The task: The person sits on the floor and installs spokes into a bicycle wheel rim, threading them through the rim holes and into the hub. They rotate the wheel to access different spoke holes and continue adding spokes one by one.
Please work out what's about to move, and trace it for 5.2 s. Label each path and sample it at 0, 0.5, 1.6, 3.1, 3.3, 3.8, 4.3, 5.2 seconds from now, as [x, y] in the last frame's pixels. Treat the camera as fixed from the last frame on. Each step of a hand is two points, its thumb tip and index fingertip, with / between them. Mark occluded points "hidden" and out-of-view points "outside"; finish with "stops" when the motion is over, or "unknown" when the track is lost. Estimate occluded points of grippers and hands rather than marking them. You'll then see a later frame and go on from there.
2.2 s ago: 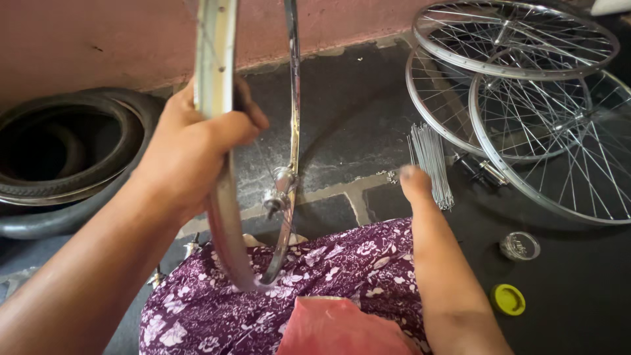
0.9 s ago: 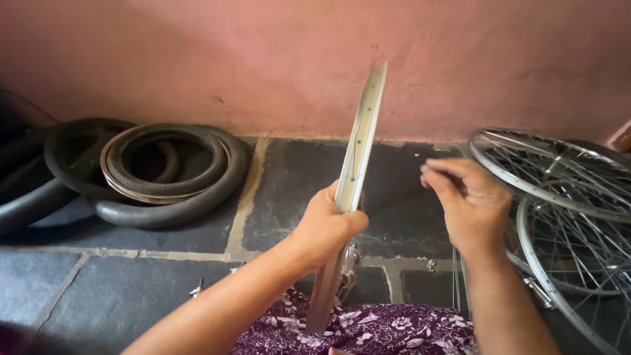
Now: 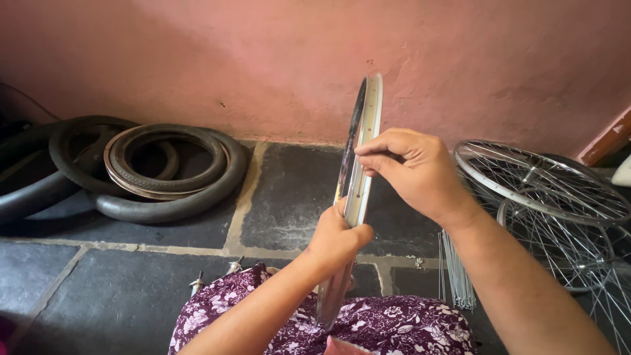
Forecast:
silver bicycle wheel rim: [353, 192] [354, 193] [354, 197] [353, 195] [355, 195] [354, 184] [353, 187] [361, 162]
chrome wheel hub: [354, 276] [354, 298] [356, 303] [356, 307] [357, 311] [362, 261] [362, 249] [366, 217]
small metal spoke nipple: [358, 156] hidden hidden hidden hidden hidden [344, 188] [375, 118]
left hand: [367, 229]/[363, 222] [369, 242]/[365, 237] [370, 255]/[365, 248] [368, 258]/[363, 251] [370, 260]/[365, 253] [361, 238]/[372, 224] [359, 232]/[366, 215] [346, 233]/[340, 206]
right hand: [367, 159]/[360, 152] [357, 174]/[362, 170] [354, 187]/[364, 180] [350, 197]/[365, 185] [347, 198]/[367, 197] [394, 239]/[394, 243] [355, 263]/[359, 260] [366, 214]/[361, 218]

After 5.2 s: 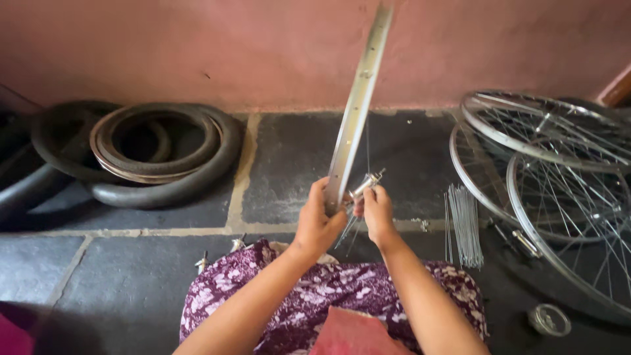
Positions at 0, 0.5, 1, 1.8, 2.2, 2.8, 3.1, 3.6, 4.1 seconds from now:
silver bicycle wheel rim: [353, 128] [362, 167] [344, 163] [326, 138] [339, 159] [340, 157] [350, 162] [354, 161] [347, 157]
chrome wheel hub: [365, 186] [378, 187] [352, 210] hidden hidden hidden hidden hidden [359, 181]
thin steel spoke: hidden hidden [345, 266] [356, 179] [369, 205] hidden hidden hidden hidden
left hand: [342, 207]/[333, 179] [369, 219]/[360, 184] [354, 218]/[345, 182] [343, 149]/[332, 116] [352, 209]/[342, 174] [344, 228]/[331, 196] [352, 237]/[340, 204] [355, 236]/[342, 203] [349, 233]/[335, 201]
right hand: [365, 183]/[359, 188] [379, 184]/[375, 187] [353, 220]/[345, 222] [364, 185]/[359, 187] [371, 196]/[367, 197] [364, 183]/[359, 183] [365, 186]/[361, 183] [378, 191]/[371, 184] [370, 190]/[364, 184]

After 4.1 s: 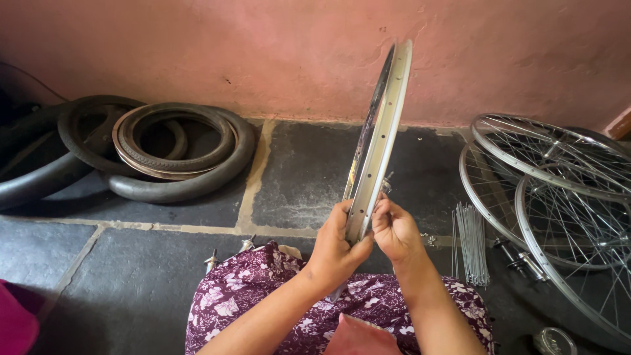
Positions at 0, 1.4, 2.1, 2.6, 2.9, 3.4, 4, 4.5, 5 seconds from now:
silver bicycle wheel rim: [373, 163] [356, 158] [357, 147] [361, 139] [361, 132] [366, 152] stops
chrome wheel hub: [383, 185] [370, 189] [378, 167] [377, 170] [374, 176] hidden hidden [376, 202] [378, 203]
small metal spoke nipple: hidden hidden hidden hidden hidden [371, 191] [345, 214] [345, 218] [346, 221]
left hand: [370, 235]/[358, 203] [347, 216]/[353, 196] [349, 201]/[350, 180] [351, 203]/[355, 183] [355, 209]/[360, 189] [362, 233]/[363, 209] [364, 235]/[361, 209] [369, 240]/[364, 218] [368, 239]/[363, 219]
right hand: [386, 198]/[380, 192] [445, 217]/[446, 213] [427, 242]/[437, 239] [436, 243]/[435, 244] [416, 229]/[422, 229] [372, 210]/[369, 198] [349, 222]/[359, 200] [349, 244]/[340, 215] [350, 230]/[355, 194]

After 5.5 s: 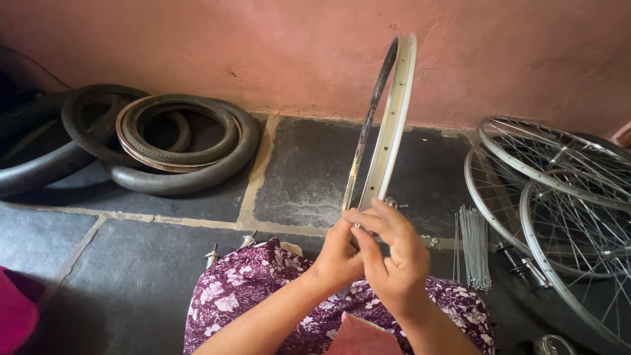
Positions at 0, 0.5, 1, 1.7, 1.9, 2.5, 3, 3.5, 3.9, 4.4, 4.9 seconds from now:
silver bicycle wheel rim: [376, 158] [375, 160] [375, 159] [374, 159] [376, 156] [380, 149] [378, 149] [386, 142] [393, 146] [411, 159] [371, 158]
chrome wheel hub: [387, 205] [388, 206] [389, 206] [385, 207] [388, 205] [388, 199] [390, 196] [390, 185] [393, 160] [420, 201] [381, 188]
thin steel spoke: hidden hidden hidden hidden hidden hidden hidden [373, 221] [373, 212] [401, 221] [374, 205]
small metal spoke nipple: [357, 226] [358, 229] [358, 231] [344, 230] [346, 233] [350, 205] [350, 206] hidden hidden hidden hidden
left hand: [376, 244]/[373, 224] [381, 246]/[379, 226] [378, 250]/[376, 227] [364, 250]/[370, 228] [367, 252]/[374, 227] [368, 227]/[373, 209] [370, 229]/[375, 207] [380, 190]/[378, 163] [360, 216]/[352, 204] [386, 215]/[368, 203] [349, 245]/[344, 217]
right hand: [355, 235]/[381, 209] [356, 231]/[385, 212] [352, 235]/[387, 208] [428, 196]/[437, 188] [392, 216]/[397, 221] [362, 223]/[367, 213] [371, 219]/[381, 214] [353, 236]/[351, 244] [361, 233]/[357, 239] [395, 246]/[390, 245] [371, 212]/[364, 211]

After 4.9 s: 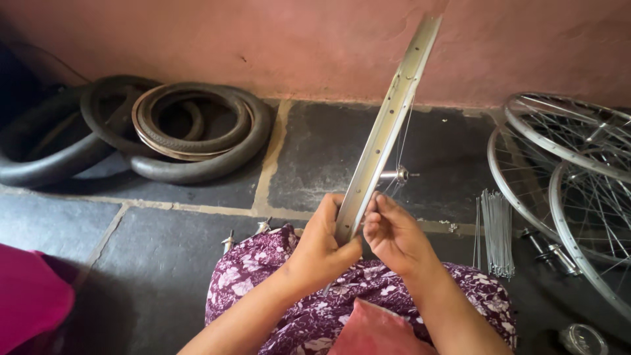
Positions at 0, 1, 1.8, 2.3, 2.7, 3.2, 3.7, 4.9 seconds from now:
silver bicycle wheel rim: [383, 143] [354, 148] [360, 135] [353, 124] [359, 125] [379, 133] [370, 143] [369, 142]
chrome wheel hub: [393, 175] [362, 172] [382, 145] [384, 134] [372, 135] [354, 155] [342, 169] [340, 170]
thin steel spoke: [387, 191] [360, 191] [336, 168] [342, 160] hidden hidden hidden hidden
small metal spoke nipple: hidden hidden hidden hidden hidden [400, 210] [353, 228] hidden
left hand: [360, 235]/[354, 205] [336, 237]/[329, 213] [339, 196]/[338, 178] [343, 191]/[343, 174] [348, 197]/[354, 171] [367, 224]/[367, 206] [365, 238]/[364, 212] [363, 241]/[362, 217]
right hand: [384, 199]/[377, 198] [349, 201]/[339, 202] [460, 229]/[460, 224] [446, 224]/[460, 225] [444, 211]/[445, 212] [405, 216]/[404, 210] [357, 230]/[359, 221] [354, 237]/[353, 225]

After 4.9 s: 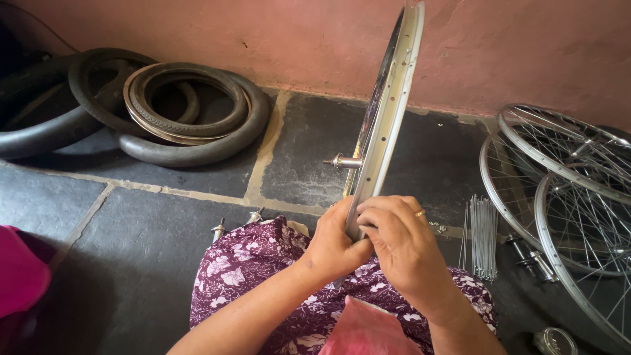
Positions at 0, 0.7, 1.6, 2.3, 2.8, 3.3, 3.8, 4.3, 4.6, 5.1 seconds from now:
silver bicycle wheel rim: [380, 136] [380, 138] [386, 139] [384, 138] [382, 138] [372, 140] [378, 136] [379, 108] [392, 107] [408, 148]
chrome wheel hub: [348, 162] [350, 162] [356, 164] [353, 162] [353, 163] [375, 168] [379, 166] [383, 127] [395, 138] [383, 171]
small metal spoke nipple: hidden hidden [366, 234] [361, 228] [359, 231] [339, 238] [342, 241] hidden hidden hidden
left hand: [366, 235]/[366, 211] [376, 238]/[371, 211] [370, 241]/[373, 212] [366, 237]/[368, 210] [366, 237]/[369, 207] [353, 249]/[362, 223] [355, 246]/[366, 219] [361, 206]/[350, 179] [366, 202]/[354, 180] [394, 231]/[369, 211]
right hand: [362, 229]/[364, 217] [361, 230]/[375, 215] [349, 238]/[369, 219] [347, 228]/[364, 220] [350, 237]/[361, 223] [403, 185]/[406, 183] [368, 179]/[374, 188] [372, 181]/[367, 191] [381, 188]/[373, 193] [386, 188]/[379, 191]

